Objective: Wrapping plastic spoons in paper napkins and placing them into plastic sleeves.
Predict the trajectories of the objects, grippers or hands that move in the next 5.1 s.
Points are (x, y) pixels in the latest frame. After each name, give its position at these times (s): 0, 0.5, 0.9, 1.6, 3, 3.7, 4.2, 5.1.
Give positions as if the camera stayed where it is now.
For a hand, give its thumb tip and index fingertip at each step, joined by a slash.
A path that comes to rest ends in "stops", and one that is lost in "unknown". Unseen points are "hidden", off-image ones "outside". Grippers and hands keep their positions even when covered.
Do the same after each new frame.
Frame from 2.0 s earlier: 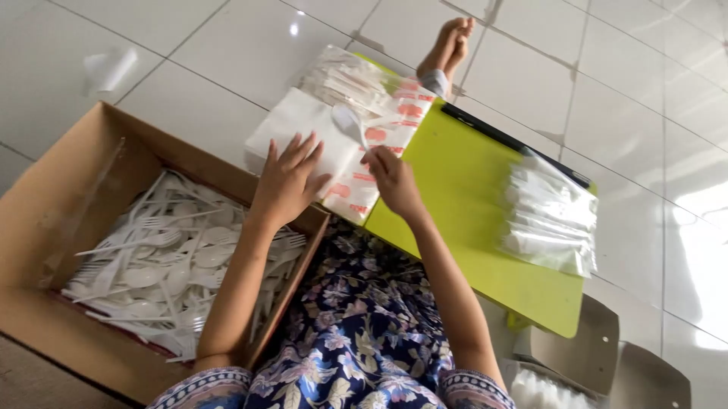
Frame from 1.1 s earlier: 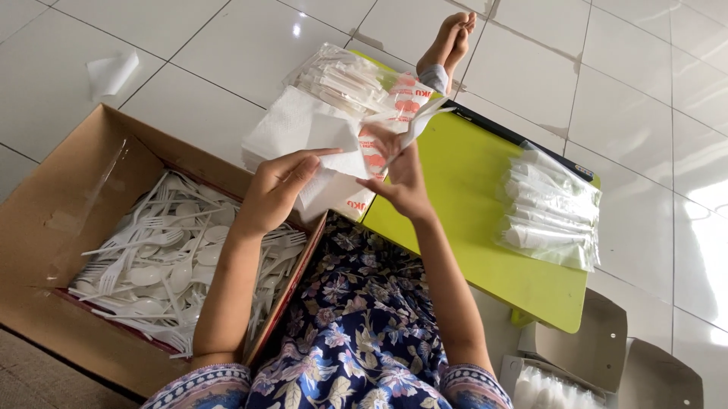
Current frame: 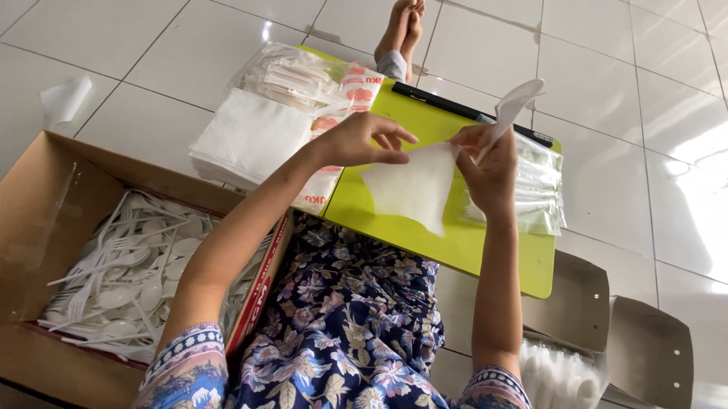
white plastic spoon and fork pair: (502, 119) (531, 114) (506, 106) (500, 101) (391, 191) stops
white paper napkin: (415, 184) (441, 186) (427, 161) (411, 174) (398, 162) stops
left hand: (408, 161)/(412, 143) (466, 161)/(471, 135) (429, 124)/(420, 105) (391, 187)/(392, 168) (382, 191)/(387, 190) (378, 185)/(381, 183) (375, 182)/(378, 183) (374, 191)/(378, 189)
right hand: (456, 147)/(479, 144) (473, 142)/(502, 139) (455, 155)/(488, 146) (493, 145)/(485, 127) (412, 199)/(405, 189) (424, 199)/(420, 191) (431, 202)/(426, 188) (430, 208)/(425, 185)

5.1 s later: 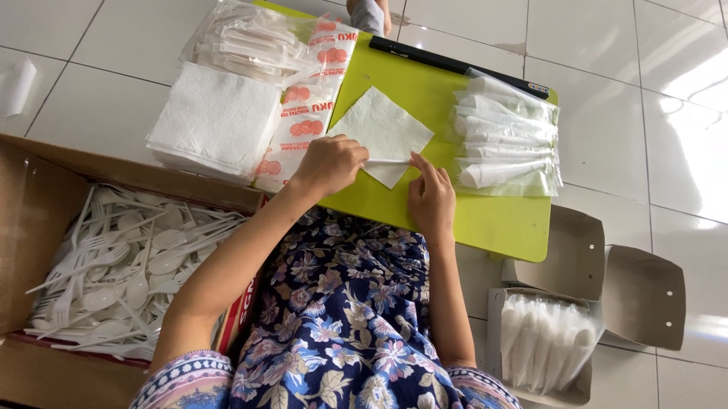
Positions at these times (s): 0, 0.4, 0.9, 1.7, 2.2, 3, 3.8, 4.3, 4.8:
left hand: (358, 164)/(362, 162) (357, 161)/(360, 158) (358, 162)/(362, 159) (358, 162)/(361, 160) (356, 161)/(362, 159) (346, 158)/(363, 151) (344, 162)/(361, 159) (349, 170)/(362, 163) (353, 154)/(350, 143)
right hand: (419, 178)/(412, 154) (417, 180)/(409, 156) (417, 180)/(408, 155) (382, 180)/(394, 161) (388, 182)/(389, 164) (387, 146)/(384, 140) (375, 168)/(383, 155) (403, 174)/(389, 162) (401, 167)/(396, 161)

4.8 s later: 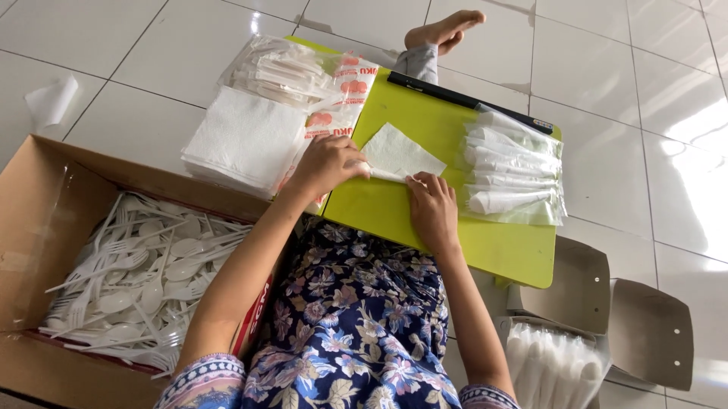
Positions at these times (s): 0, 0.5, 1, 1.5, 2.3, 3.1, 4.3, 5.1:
white paper napkin: (398, 156) (394, 160) (395, 161) (392, 162) (387, 165) (381, 167) (373, 176) (406, 166)
left hand: (367, 173)/(365, 163) (351, 162)/(353, 155) (355, 164)/(356, 153) (356, 168)/(359, 152) (359, 166)/(358, 149) (353, 142)/(349, 137) (345, 157)/(347, 142) (310, 212)/(316, 195)

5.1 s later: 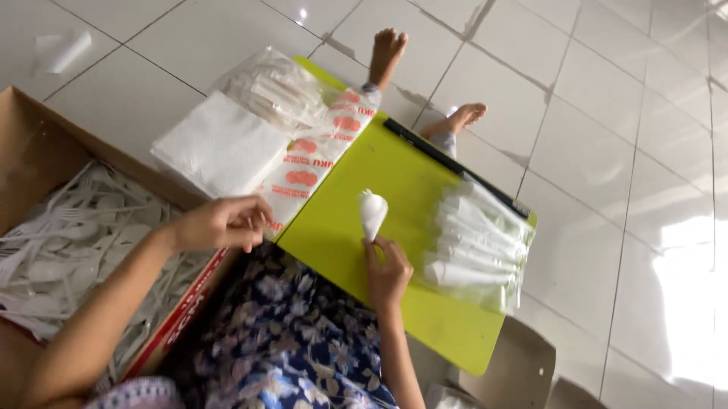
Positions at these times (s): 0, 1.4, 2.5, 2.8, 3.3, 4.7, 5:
white paper napkin: (372, 216) (393, 217) (416, 172) (406, 177) (412, 182) (412, 180) (401, 181)
clear plastic sleeve: hidden hidden (330, 252) (326, 248) (330, 247) (317, 247) (315, 248)
left hand: (258, 241)/(271, 224) (260, 271)/(271, 276) (349, 216)/(360, 212) (345, 217)/(349, 212) (346, 221)/(354, 215) (356, 223)/(355, 214) (356, 228)/(350, 206)
right hand: (367, 239)/(372, 241) (361, 238)/(363, 236) (379, 195)/(375, 191) (366, 201)/(365, 195) (367, 202)/(364, 195) (372, 206)/(369, 199) (356, 210)/(356, 203)

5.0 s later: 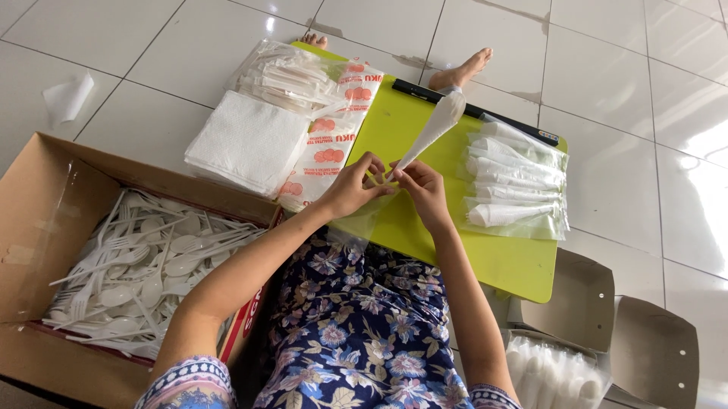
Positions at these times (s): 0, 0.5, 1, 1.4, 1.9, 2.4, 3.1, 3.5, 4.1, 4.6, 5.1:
white paper napkin: (430, 132) (435, 142) (432, 141) (427, 148) (410, 156) (403, 170) (369, 215) (380, 206) (490, 244) (509, 226) (509, 196)
clear plastic sleeve: (359, 218) (368, 219) (368, 221) (371, 218) (364, 219) (362, 226) (372, 233) (384, 214) (491, 247) (509, 230) (508, 201)
pile of sleeved, napkin-wrapped cutlery: (518, 180) (518, 180) (518, 180) (518, 180) (518, 180) (518, 180) (518, 180) (518, 180) (518, 180) (518, 180) (520, 164)
left hand: (394, 190)/(383, 171) (391, 186)/(381, 167) (391, 183)/(389, 177) (388, 179)/(389, 177) (392, 186)/(388, 182) (393, 199)/(388, 195) (388, 176)/(385, 173) (362, 159)/(363, 160) (470, 237)/(469, 205) (470, 221)/(472, 196) (469, 189)/(469, 169)
right hand: (391, 172)/(389, 166) (392, 175)/(391, 175) (390, 178)/(392, 164) (395, 176)/(399, 157) (398, 172)/(403, 153) (438, 155)/(440, 153) (388, 178)/(385, 180) (399, 199)/(370, 184) (509, 270)/(499, 237) (529, 238)/(544, 216) (534, 200)/(552, 184)

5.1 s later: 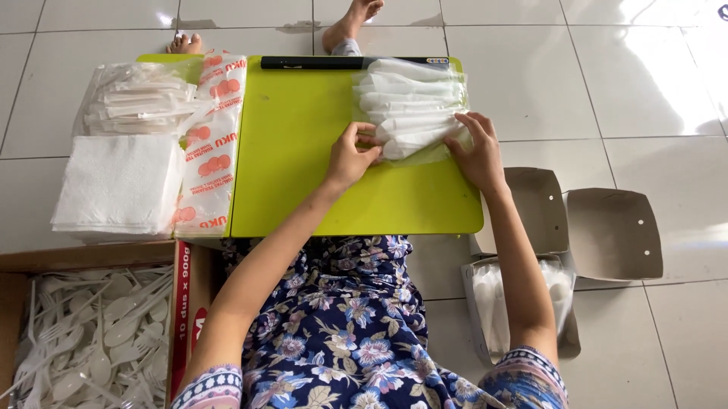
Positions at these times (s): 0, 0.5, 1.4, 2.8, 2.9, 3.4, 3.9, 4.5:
pile of sleeved, napkin-wrapped cutlery: (412, 107) (409, 102) (244, 161) stops
white plastic fork: hidden hidden hidden (30, 299) (8, 299) (1, 289) outside outside
white plastic fork: hidden hidden hidden hidden (28, 332) (22, 315) outside (10, 310)
white plastic spoon: hidden hidden hidden (95, 260) (92, 267) (70, 277) (8, 295) (0, 291)
left hand: (377, 149)/(371, 128) (371, 138)/(363, 121) (143, 243)/(121, 245) (36, 308)/(28, 307) (8, 313)/(1, 313) (5, 307)/outside outside outside
right hand: (444, 137)/(456, 114) (448, 131)/(450, 107) (89, 267)/(53, 252) (154, 278)/(158, 274) (144, 280)/(147, 275) (123, 276)/(111, 267) (46, 284)/(55, 279) (51, 292)/(65, 313)

